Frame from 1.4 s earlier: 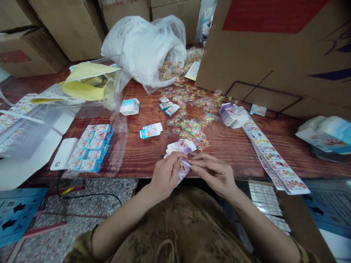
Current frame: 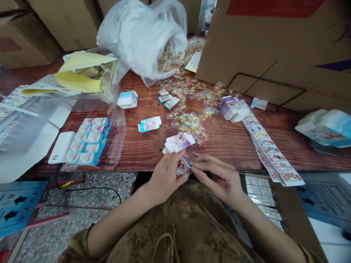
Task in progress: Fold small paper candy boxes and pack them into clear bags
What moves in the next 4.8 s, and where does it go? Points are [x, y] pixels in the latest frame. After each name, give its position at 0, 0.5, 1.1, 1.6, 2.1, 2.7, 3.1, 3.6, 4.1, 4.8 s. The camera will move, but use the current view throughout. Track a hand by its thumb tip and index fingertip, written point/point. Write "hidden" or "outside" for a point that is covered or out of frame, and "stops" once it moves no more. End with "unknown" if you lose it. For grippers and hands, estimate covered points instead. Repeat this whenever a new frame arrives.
small purple and white paper box: [183, 167] [160, 151] [133, 145] stops
small purple and white paper box: hidden hidden [176, 144] [189, 149] [190, 157] [181, 159] [181, 159] [173, 163] [166, 147] [195, 166]
left hand: [190, 172]/[188, 150] [166, 151]/[163, 141] [177, 150]/[174, 139] [194, 162]/[192, 162] [202, 169]/[194, 158] [182, 151]/[182, 146] [180, 154]/[180, 153] [172, 149]/[173, 147] [166, 145]/[161, 135] [200, 174]/[195, 154]
right hand: [194, 170]/[187, 166] [197, 152]/[192, 149] [180, 136]/[184, 140] [192, 152]/[190, 159] [192, 155]/[192, 148] [188, 160]/[186, 154] [185, 154]/[185, 151] [180, 162]/[173, 151] [182, 152]/[179, 141] [212, 153]/[204, 146]

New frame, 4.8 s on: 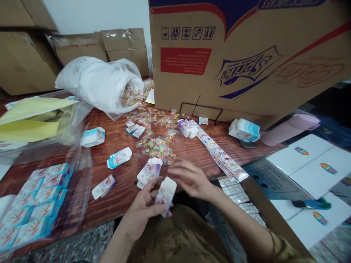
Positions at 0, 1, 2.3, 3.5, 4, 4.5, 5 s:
small purple and white paper box: [165, 195] [179, 196] [181, 190] [166, 159] [167, 164] [163, 171] [160, 173]
colorful sticker strip: [221, 156] [221, 156] [218, 150] [182, 152] [183, 170] [174, 185] [175, 176]
small clear packet of colorful candy: hidden [174, 153] [217, 152] [210, 173] [205, 173] [202, 176] [199, 180]
left hand: [169, 203]/[165, 181] [186, 207]/[180, 187] [179, 196]/[179, 180] [186, 161]/[177, 152] [186, 169]/[173, 163] [178, 173]/[170, 172] [175, 178]/[166, 175]
right hand: [177, 177]/[168, 172] [170, 154]/[172, 151] [219, 141]/[217, 150] [192, 169]/[199, 153] [188, 172]/[183, 170] [184, 176]/[178, 166] [184, 173]/[181, 175]

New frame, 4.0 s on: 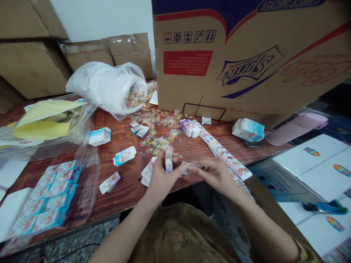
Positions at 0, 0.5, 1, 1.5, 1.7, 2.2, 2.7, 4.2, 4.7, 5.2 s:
small purple and white paper box: [169, 160] [165, 167] [163, 169] [161, 170] [160, 171] [155, 167] [157, 170] [171, 180] stops
colorful sticker strip: [185, 168] [177, 183] [177, 173] [176, 182] [176, 183] [176, 178] [177, 175] hidden hidden hidden
small clear packet of colorful candy: [206, 169] [203, 172] [200, 175] hidden hidden hidden hidden hidden hidden hidden
left hand: [188, 165]/[175, 159] [180, 168]/[173, 168] [177, 174]/[168, 171] [176, 175]/[169, 171] [175, 176]/[168, 172] [172, 171]/[164, 168] [173, 172]/[166, 171] [178, 183]/[171, 172] stops
right hand: [189, 168]/[185, 166] [185, 172]/[180, 163] [186, 169]/[183, 171] [177, 183]/[173, 170] [179, 179]/[174, 175] [181, 183]/[175, 179] [182, 173]/[180, 173] [178, 173]/[173, 173] [176, 175]/[168, 168] [176, 175]/[174, 158]

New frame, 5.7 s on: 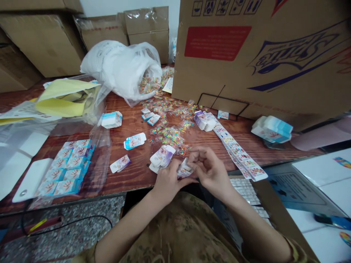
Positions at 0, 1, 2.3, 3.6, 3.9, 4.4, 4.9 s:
left hand: [196, 179]/[182, 166] [195, 177]/[180, 175] [176, 158]/[181, 165] [175, 161]/[178, 165] [174, 161]/[178, 166] [172, 159]/[172, 157] [173, 158]/[175, 158]
right hand: [189, 162]/[188, 152] [190, 166]/[193, 170] [187, 164]/[189, 151] [188, 166]/[183, 160] [188, 166]/[180, 162] [180, 174]/[177, 164] [179, 177]/[176, 160]

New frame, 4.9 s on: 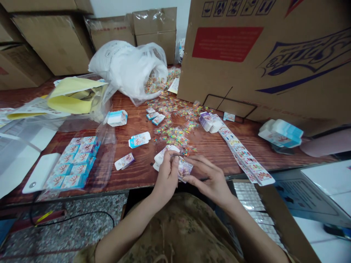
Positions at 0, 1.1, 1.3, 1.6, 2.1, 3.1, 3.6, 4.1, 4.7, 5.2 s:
left hand: [179, 157]/[180, 157] [184, 169]/[181, 155] [186, 169]/[182, 159] [186, 171]/[185, 164] [183, 170]/[179, 164] [186, 171]/[183, 160] [185, 169]/[185, 158] [178, 164]/[181, 156] [186, 176]/[183, 158] [188, 178]/[184, 158]
right hand: [184, 177]/[182, 159] [188, 171]/[185, 158] [191, 167]/[188, 161] [195, 165]/[191, 157] [190, 168]/[188, 164] [189, 175]/[184, 166] [194, 167]/[191, 157] [193, 170]/[187, 165] [197, 171]/[187, 166] [194, 171]/[187, 167]

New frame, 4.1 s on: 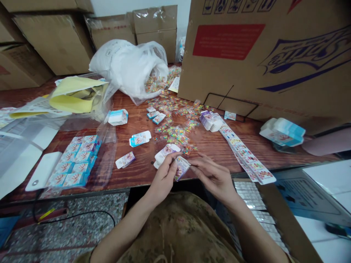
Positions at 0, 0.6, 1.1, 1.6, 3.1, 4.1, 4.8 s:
small purple and white paper box: [182, 167] [179, 169] [182, 170] [182, 170] [186, 169] [186, 167] [176, 178]
left hand: [179, 162]/[182, 154] [187, 175]/[183, 157] [189, 177]/[185, 157] [188, 177]/[187, 158] [189, 176]/[182, 154] [164, 162]/[171, 156] [175, 180]/[172, 167]
right hand: [194, 169]/[187, 164] [198, 170]/[187, 164] [195, 170]/[188, 166] [195, 174]/[187, 169] [193, 168]/[190, 163] [191, 165]/[188, 156] [178, 185]/[175, 170]

